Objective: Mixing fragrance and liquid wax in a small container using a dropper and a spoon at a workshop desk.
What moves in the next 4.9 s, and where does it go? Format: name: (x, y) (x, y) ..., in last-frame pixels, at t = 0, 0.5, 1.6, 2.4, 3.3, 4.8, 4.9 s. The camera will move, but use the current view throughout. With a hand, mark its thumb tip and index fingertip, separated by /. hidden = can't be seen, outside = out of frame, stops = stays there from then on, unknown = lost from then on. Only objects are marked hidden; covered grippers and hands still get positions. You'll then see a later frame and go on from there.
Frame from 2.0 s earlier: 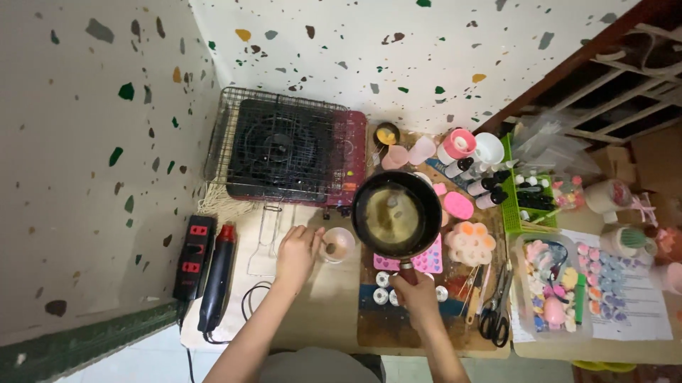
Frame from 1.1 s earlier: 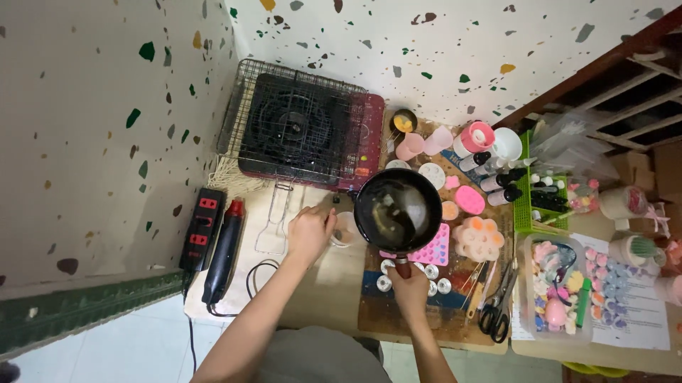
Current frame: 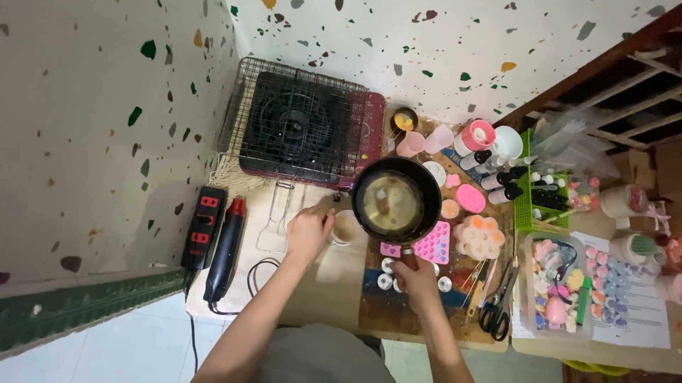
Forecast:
black saucepan with wooden handle: (396, 201) (352, 134) (298, 109) stops
small metal spoon: hidden (336, 222) (336, 222) (359, 230) (358, 227) stops
left hand: (333, 212)/(325, 220) (311, 233)/(313, 254) (294, 258)/(301, 260) (329, 251)/(322, 235) (336, 255)/(332, 224) (347, 248)/(336, 217) (348, 248)/(337, 218)
right hand: (393, 263)/(398, 270) (366, 199)/(370, 199) (338, 186)/(335, 185) (366, 239)/(366, 233) (368, 230)/(367, 228) (376, 228)/(374, 228) (377, 228)/(375, 229)

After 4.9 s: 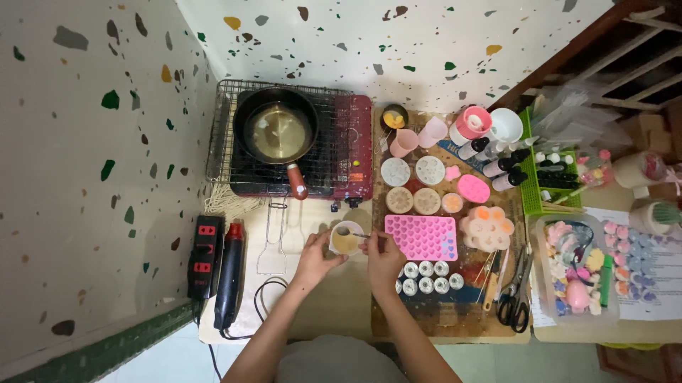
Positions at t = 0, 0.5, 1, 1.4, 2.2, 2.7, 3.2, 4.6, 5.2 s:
left hand: (346, 258)/(332, 228) (346, 258)/(332, 228) (346, 257)/(333, 230) (347, 258)/(333, 230) (346, 259)/(334, 232) (346, 258)/(335, 234) (334, 276)/(329, 232) (327, 278)/(329, 231) (327, 277)/(328, 232)
right hand: (373, 235)/(371, 235) (374, 236)/(372, 236) (365, 240)/(365, 235) (355, 242)/(355, 237) (365, 236)/(365, 233) (348, 244)/(346, 241) (350, 238)/(350, 234) (347, 238)/(345, 233) (342, 240)/(348, 236)

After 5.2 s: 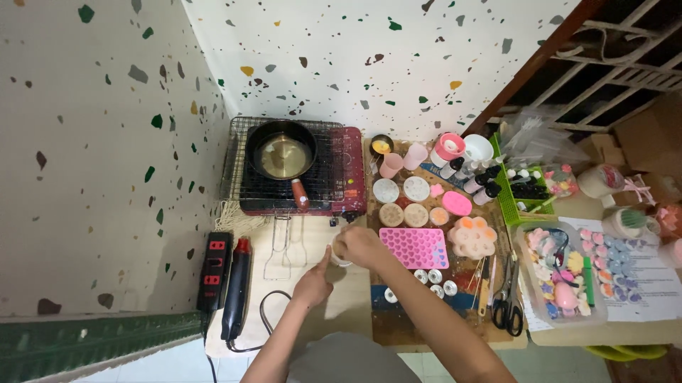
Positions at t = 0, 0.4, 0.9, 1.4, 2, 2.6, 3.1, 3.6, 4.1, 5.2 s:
left hand: (327, 287)/(327, 244) (329, 287)/(327, 243) (328, 288)/(326, 247) (314, 289)/(313, 247) (317, 292)/(317, 248) (320, 290)/(318, 248) (331, 289)/(323, 252) stops
right hand: (340, 247)/(345, 244) (345, 246)/(344, 242) (341, 246)/(345, 245) (330, 256)/(333, 253) (332, 261)/(333, 258) (335, 259)/(335, 253) (339, 255)/(339, 252) (340, 258)/(339, 255) (339, 263)/(339, 258) (340, 255)/(342, 253)

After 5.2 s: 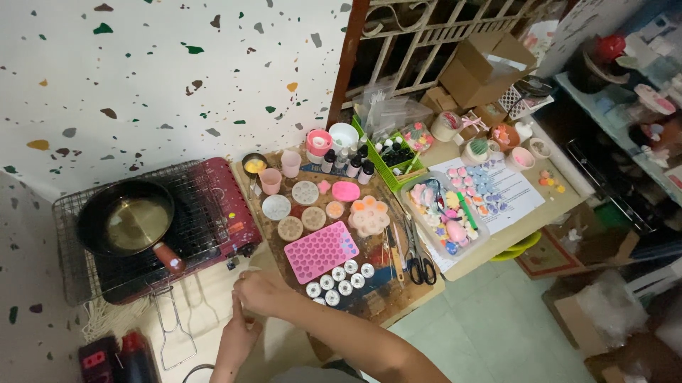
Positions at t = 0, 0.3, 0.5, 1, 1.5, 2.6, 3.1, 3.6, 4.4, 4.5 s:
left hand: (259, 325)/(231, 293) (259, 324)/(232, 292) (258, 324)/(232, 290) (257, 325)/(231, 292) (259, 323)/(232, 291) (257, 318)/(234, 295) (251, 316)/(235, 294) stops

